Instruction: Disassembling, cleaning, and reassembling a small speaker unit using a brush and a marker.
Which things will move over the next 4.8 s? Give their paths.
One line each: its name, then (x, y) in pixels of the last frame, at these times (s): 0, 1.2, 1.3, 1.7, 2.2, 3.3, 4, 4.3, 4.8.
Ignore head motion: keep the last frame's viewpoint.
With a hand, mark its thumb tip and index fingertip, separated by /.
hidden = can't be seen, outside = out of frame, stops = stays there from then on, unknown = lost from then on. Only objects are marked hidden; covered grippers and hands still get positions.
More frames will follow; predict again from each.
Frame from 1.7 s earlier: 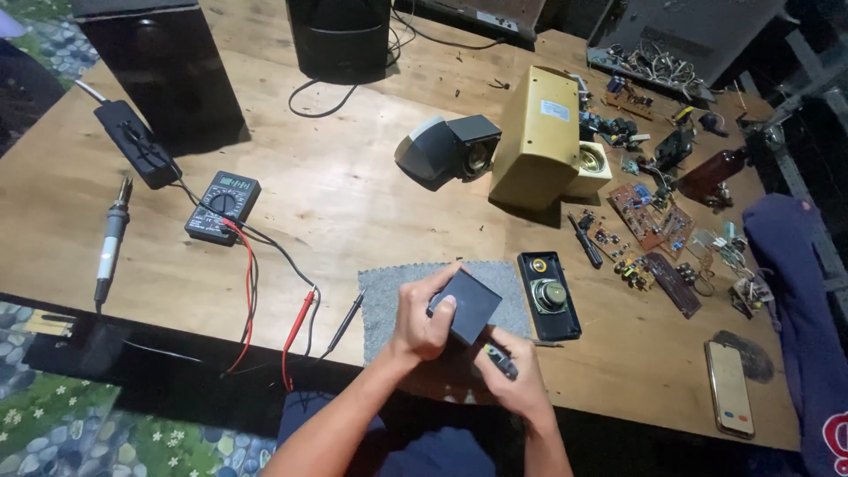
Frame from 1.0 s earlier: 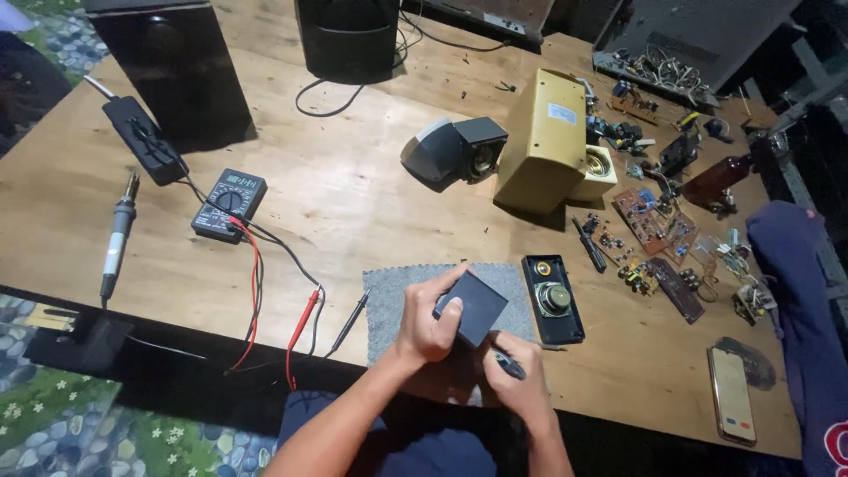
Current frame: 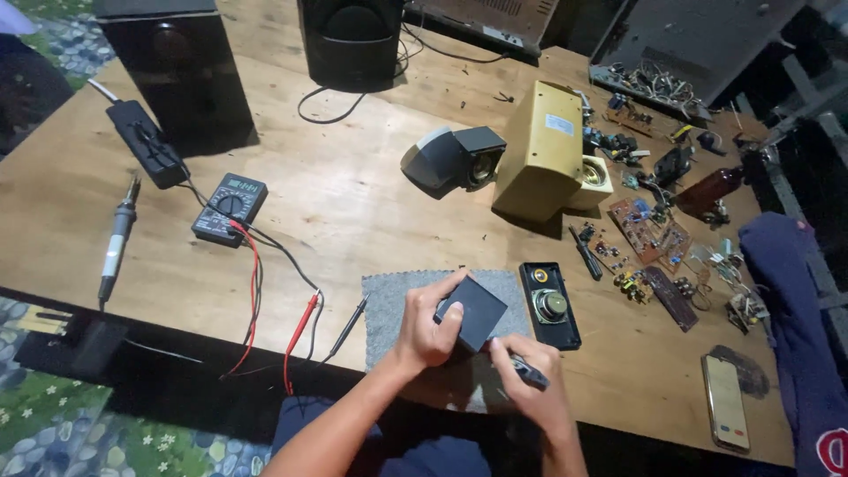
small black speaker casing: (472, 313) (471, 312) (472, 312) (472, 313) (472, 314) (490, 315) (493, 314) (491, 308) (484, 303)
small paintbrush with black and yellow handle: (522, 367) (503, 357) (513, 360) (519, 353) (534, 347) (522, 364) (544, 374) (539, 353) (520, 350)
left hand: (458, 302)/(475, 281) (456, 301)/(476, 281) (457, 303)/(474, 276) (457, 303)/(477, 286) (457, 303)/(476, 293) (442, 334)/(468, 290) (502, 323)/(477, 293) (505, 324)/(496, 279) (526, 301)/(500, 260)
right hand: (494, 341)/(492, 358) (479, 346)/(469, 354) (482, 340)/(484, 366) (491, 343)/(492, 366) (498, 324)/(495, 354) (511, 326)/(508, 308) (537, 362)/(540, 358) (521, 332)/(525, 332) (508, 342)/(504, 332)

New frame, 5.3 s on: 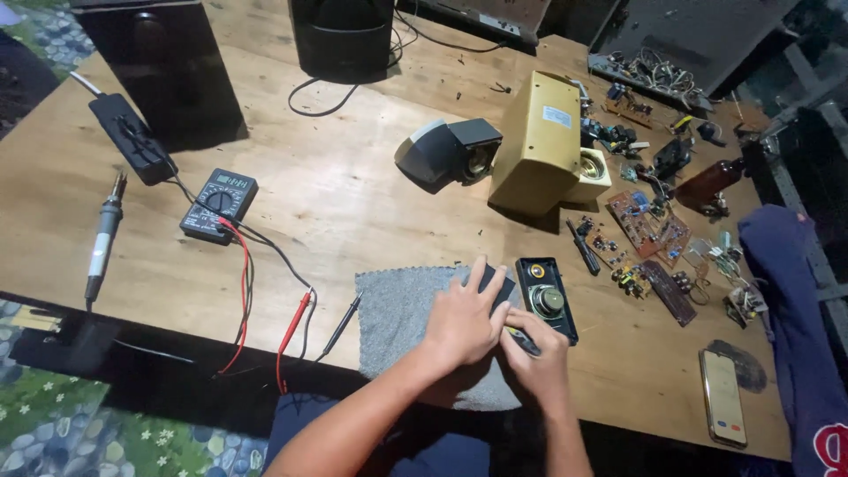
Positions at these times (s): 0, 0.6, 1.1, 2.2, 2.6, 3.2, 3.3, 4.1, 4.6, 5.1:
small paintbrush with black and yellow handle: (522, 339) (545, 336) (534, 327) (538, 338) (540, 339) (519, 343) (526, 348) (542, 346) (538, 342) (516, 350)
right hand: (504, 329)/(501, 321) (524, 331)/(523, 327) (506, 318)/(505, 309) (512, 335)/(514, 329) (510, 338)/(509, 330) (492, 337)/(492, 331) (495, 342)/(498, 337) (532, 342)/(526, 342) (525, 338)/(518, 334) (495, 347)/(494, 348)

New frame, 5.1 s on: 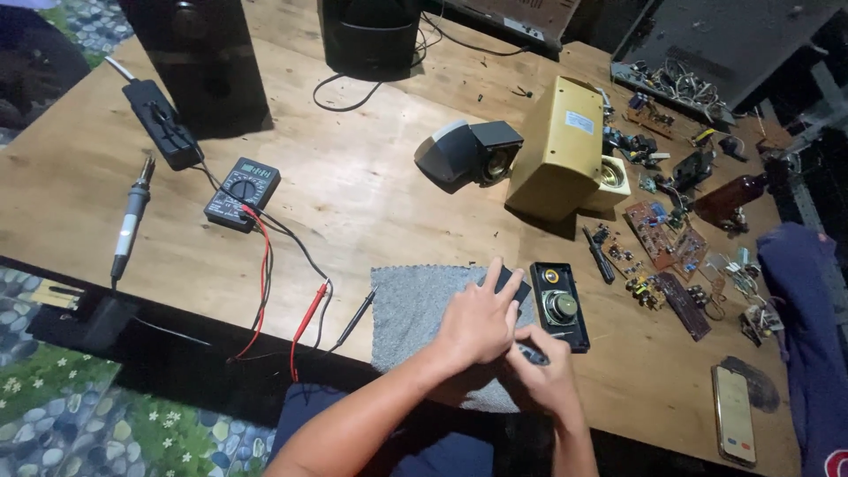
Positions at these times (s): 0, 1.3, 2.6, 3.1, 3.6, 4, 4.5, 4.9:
small paintbrush with black and yellow handle: (529, 351) (536, 350) (535, 351) (542, 363) (547, 357) (539, 357) stops
right hand: (508, 347)/(507, 348) (517, 338)/(517, 336) (512, 342)/(510, 346) (518, 358)/(518, 363) (519, 347)/(517, 349) (512, 349)/(510, 350) (503, 351)/(510, 363) (508, 353)/(513, 365)

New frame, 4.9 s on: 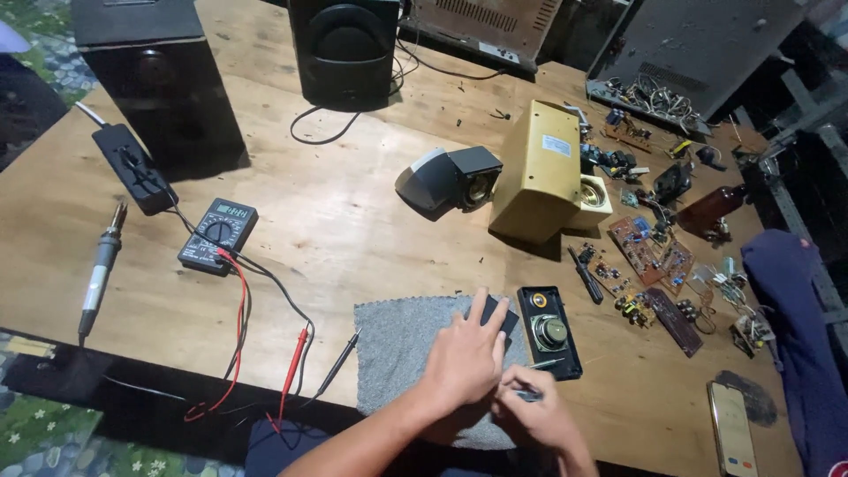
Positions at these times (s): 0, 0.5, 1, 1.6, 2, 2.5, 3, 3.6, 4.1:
small paintbrush with black and yellow handle: (525, 394) (542, 386) (520, 388) (539, 386) (541, 381) (524, 378) (538, 371) (537, 357) (537, 357)
right hand: (495, 386)/(500, 399) (519, 384)/(519, 390) (497, 382)/(494, 384) (517, 378)/(514, 380) (519, 369)/(512, 371) (503, 364)/(498, 369) (526, 366)/(520, 367) (516, 348)/(509, 345) (521, 352)/(515, 358)

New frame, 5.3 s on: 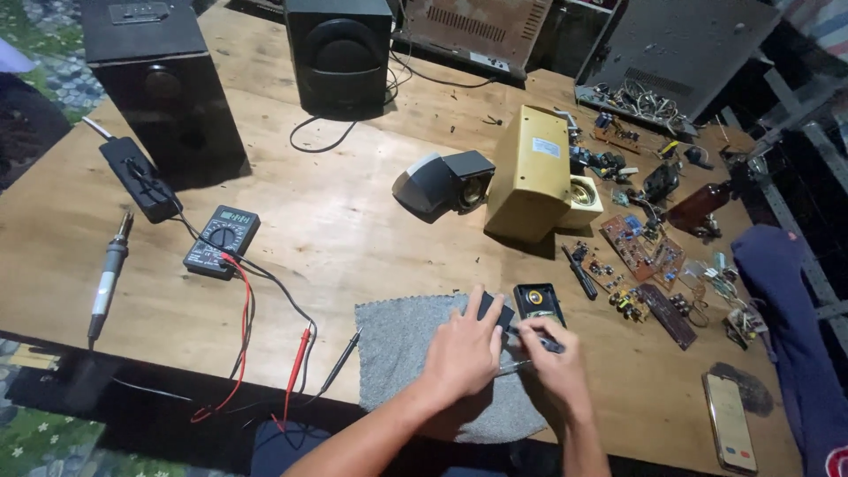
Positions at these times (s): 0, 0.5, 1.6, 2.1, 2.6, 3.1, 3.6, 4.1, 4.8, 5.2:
small black speaker casing: (476, 335) (476, 334) (475, 355) (453, 327) (480, 335) (498, 328) (502, 329) (499, 329) (504, 329) (510, 327)
small paintbrush with black and yellow handle: (542, 342) (555, 335) (533, 357) (512, 350) (573, 384) (509, 398) (511, 390) (522, 397) (521, 408) (528, 414)
left hand: (501, 329)/(501, 296) (501, 329)/(502, 295) (461, 364)/(459, 335) (451, 327)/(452, 270) (476, 325)/(491, 303) (495, 317)/(504, 302) (506, 312)/(511, 298) (503, 312)/(510, 295) (504, 312)/(510, 294) (514, 307)/(516, 293)
right hand: (522, 332)/(513, 328) (553, 327)/(540, 327) (521, 348)/(507, 326) (494, 328)/(486, 316) (587, 379)/(566, 362) (481, 375)/(485, 376) (491, 378)/(500, 385) (496, 389)/(506, 398) (493, 404)/(495, 402) (499, 409)/(501, 414)

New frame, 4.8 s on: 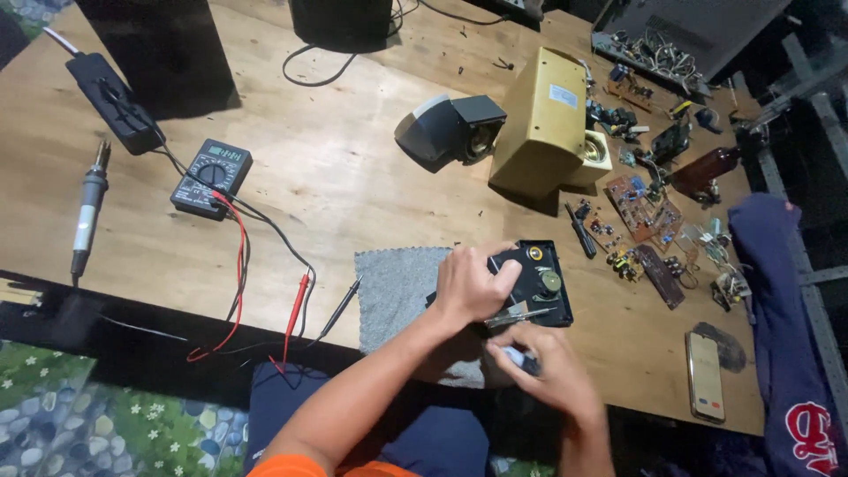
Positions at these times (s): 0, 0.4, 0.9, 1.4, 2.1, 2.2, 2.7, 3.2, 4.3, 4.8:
small black speaker casing: (507, 281) (513, 280) (516, 279) (512, 281) (513, 282) (512, 282) (485, 298) (462, 292) (467, 288) (469, 288)
small paintbrush with black and yellow handle: (518, 356) (525, 363) (512, 351) (506, 343) (520, 339) (512, 351) (507, 341) (502, 348) (508, 342) (518, 335)
left hand: (510, 264)/(515, 247) (520, 260)/(520, 246) (528, 257)/(523, 250) (527, 257)/(518, 246) (529, 258)/(521, 248) (527, 261)/(521, 250) (479, 287)/(502, 262) (449, 280)/(480, 256) (453, 277)/(480, 254) (456, 277)/(483, 253)
right hand: (491, 352)/(493, 351) (498, 357)/(499, 361) (489, 340)/(487, 333) (488, 334)/(505, 350) (500, 326)/(500, 328) (491, 339)/(494, 338) (485, 327)/(492, 336) (482, 338)/(493, 351) (491, 330)/(500, 347) (499, 318)/(489, 325)

